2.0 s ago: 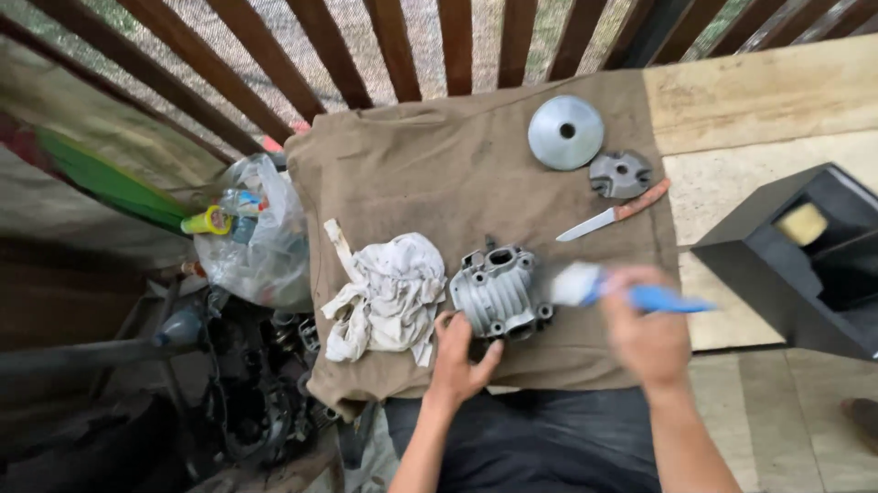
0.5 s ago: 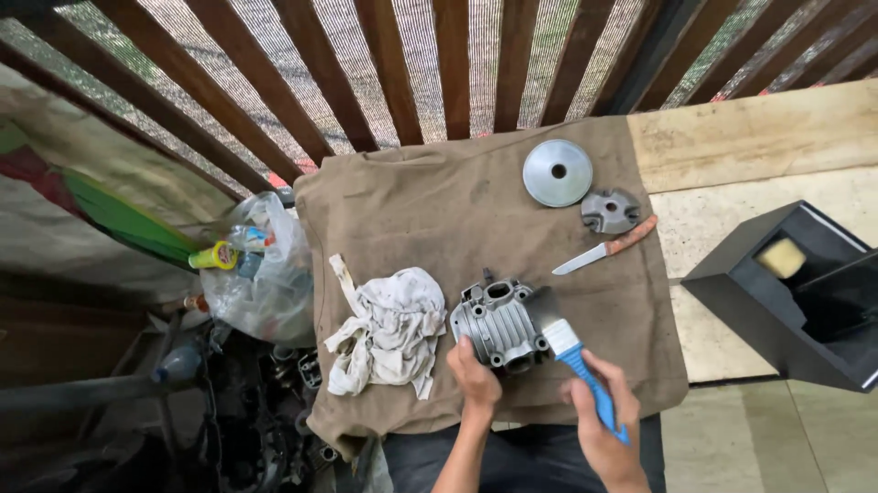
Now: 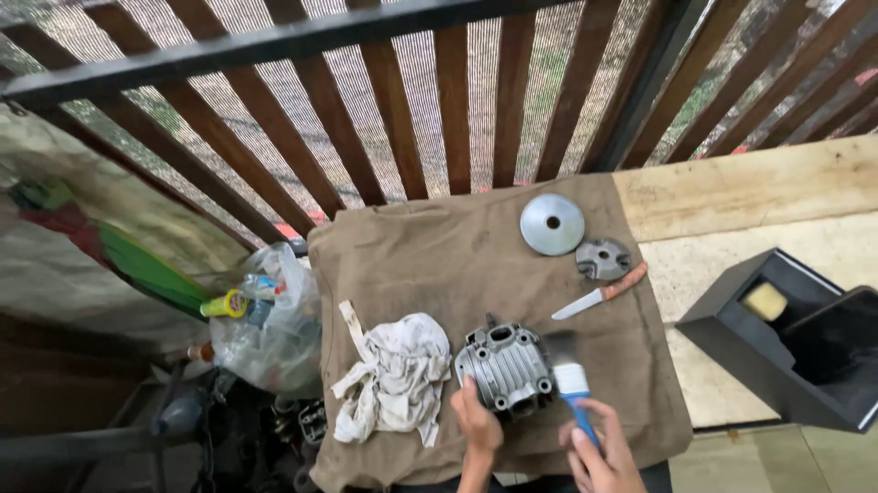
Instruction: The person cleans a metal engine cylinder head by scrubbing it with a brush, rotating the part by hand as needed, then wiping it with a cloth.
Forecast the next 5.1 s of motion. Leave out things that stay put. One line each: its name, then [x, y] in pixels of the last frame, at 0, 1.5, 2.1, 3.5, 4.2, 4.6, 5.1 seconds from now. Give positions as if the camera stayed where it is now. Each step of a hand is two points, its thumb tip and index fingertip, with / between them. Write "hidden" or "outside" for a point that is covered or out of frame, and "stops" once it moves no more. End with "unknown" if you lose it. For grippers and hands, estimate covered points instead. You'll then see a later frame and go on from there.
blue-handled paintbrush: [575, 394] [562, 389] [543, 393] [506, 428] [489, 396] [423, 388] [435, 404]
left hand: [468, 385]/[480, 382] [466, 395]/[467, 379] [469, 400]/[468, 383] [490, 391]/[471, 380] [473, 395]/[470, 387] [412, 388]/[401, 403] [427, 410]/[409, 423]
right hand: [569, 441]/[566, 406] [560, 422]/[575, 379] [538, 425]/[555, 387] [536, 463]/[540, 425] outside/[509, 454] outside/[593, 452] [586, 489]/[577, 444]

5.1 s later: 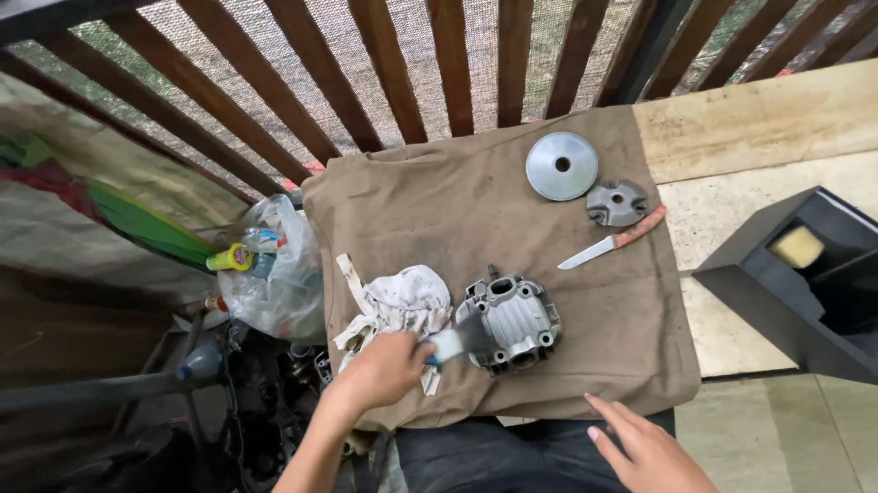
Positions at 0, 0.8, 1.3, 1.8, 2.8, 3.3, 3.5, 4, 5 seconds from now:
blue-handled paintbrush: [442, 346] [541, 313] [503, 362] [579, 331] [576, 325] [476, 345] [558, 318] [470, 357] [465, 357]
left hand: [433, 352]/[415, 364] [432, 353]/[443, 337] [477, 354]/[484, 341] [490, 355]/[484, 353] [495, 354]/[488, 356] [486, 356]/[487, 354] [493, 354]/[487, 358] [490, 363]/[488, 350] [481, 350]/[489, 344]
right hand: [592, 431]/[587, 388] [521, 323]/[534, 305] [493, 361]/[492, 332] [562, 322]/[562, 306] [562, 319]/[562, 297] [452, 350]/[447, 332] [537, 318]/[532, 301] [471, 377]/[456, 328] [464, 363]/[448, 326]

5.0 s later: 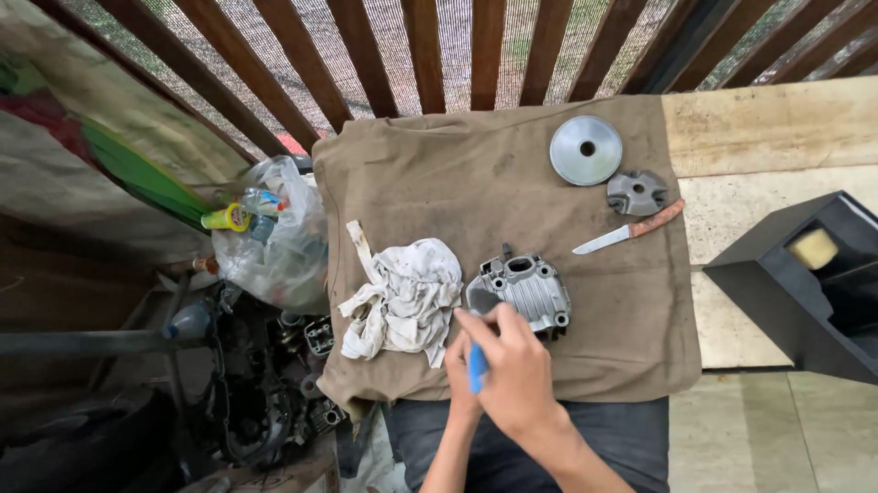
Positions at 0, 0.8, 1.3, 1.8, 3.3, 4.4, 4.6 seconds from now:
blue-handled paintbrush: [477, 342] [490, 345] [617, 299] [496, 335] [479, 348] [557, 314] [634, 303]
right hand: [476, 349]/[461, 310] [489, 361]/[478, 311] [595, 292]/[595, 271] [476, 332]/[473, 305] [471, 354]/[460, 317] [534, 308]/[531, 287] [603, 295]/[607, 271]

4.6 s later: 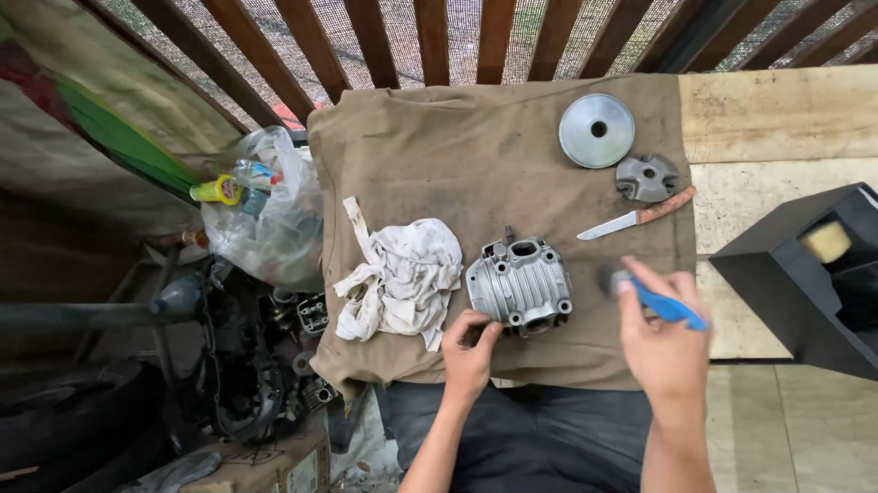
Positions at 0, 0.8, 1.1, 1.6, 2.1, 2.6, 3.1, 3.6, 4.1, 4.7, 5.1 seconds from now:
blue-handled paintbrush: [648, 296] [670, 276] [447, 354] [648, 314] [684, 292] [621, 308] [602, 321] [629, 231] [572, 225] [601, 221] [612, 243]
finned metal cylinder head: [519, 285] [517, 284] [522, 287] [512, 296] [520, 287] [515, 288] [517, 288] [528, 296] [527, 296] [533, 287] [538, 278]
left hand: [499, 325]/[492, 325] [496, 328]/[488, 327] [500, 328]/[493, 320] [492, 329]/[485, 332] [496, 327]/[491, 327] [492, 324]/[487, 325] [489, 327]/[486, 324] [509, 325]/[499, 311] [524, 297]/[509, 289] [531, 269]/[525, 276] [548, 246]/[527, 256]
right hand: [616, 287]/[621, 262] [636, 269]/[641, 246] [430, 354]/[428, 329] [629, 293]/[628, 271] [670, 278]/[668, 266] [607, 288]/[604, 272] [586, 318]/[582, 301] [617, 217]/[620, 204] [552, 236]/[549, 227] [576, 229]/[575, 220] [616, 236]/[610, 229]

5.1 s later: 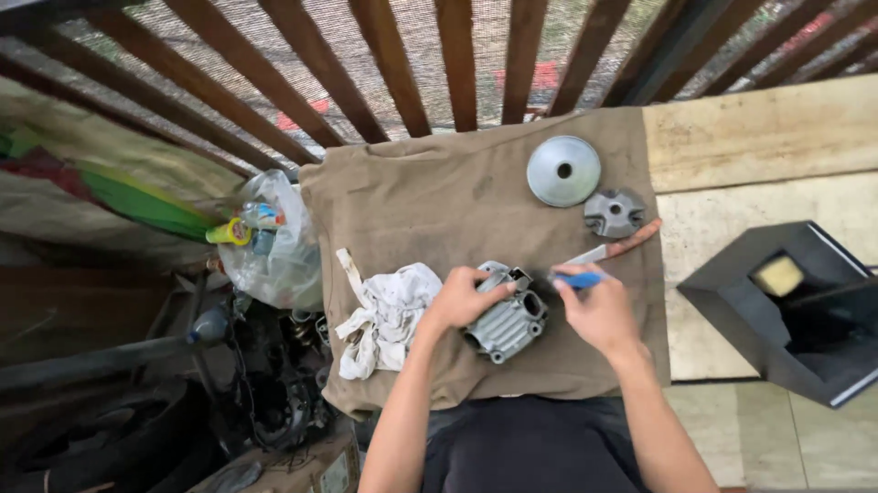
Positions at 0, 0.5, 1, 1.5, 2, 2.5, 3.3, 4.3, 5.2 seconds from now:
blue-handled paintbrush: [568, 281] [568, 308] [597, 309] [600, 294] [602, 284] [583, 288] [571, 288] [617, 287] [620, 291]
left hand: [510, 285]/[495, 290] [483, 292]/[474, 291] [476, 289]/[472, 294] [477, 291]/[473, 293] stops
right hand: [571, 275]/[566, 266] [554, 304]/[555, 292] [585, 315]/[576, 302] [573, 300]/[570, 288] [592, 279]/[584, 270] [584, 276]/[577, 271] [551, 295]/[546, 287] [601, 279]/[597, 270] [614, 285]/[606, 275]

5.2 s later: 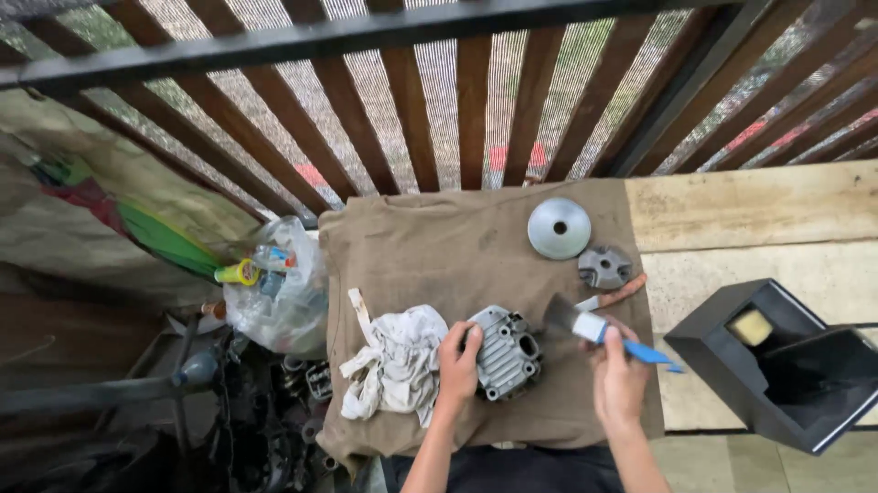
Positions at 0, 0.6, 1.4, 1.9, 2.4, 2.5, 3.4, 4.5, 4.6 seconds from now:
blue-handled paintbrush: [610, 337] [579, 340] [602, 341] [607, 337] [593, 319] [579, 319] [598, 314] [623, 319] [586, 328]
right hand: [605, 331]/[597, 322] [590, 327]/[577, 326] [586, 338]/[581, 333] [593, 328]/[585, 327] [577, 312]/[568, 311] [592, 310]/[577, 304] [585, 309]/[576, 311] [613, 307]/[597, 304] [615, 314]/[600, 306]

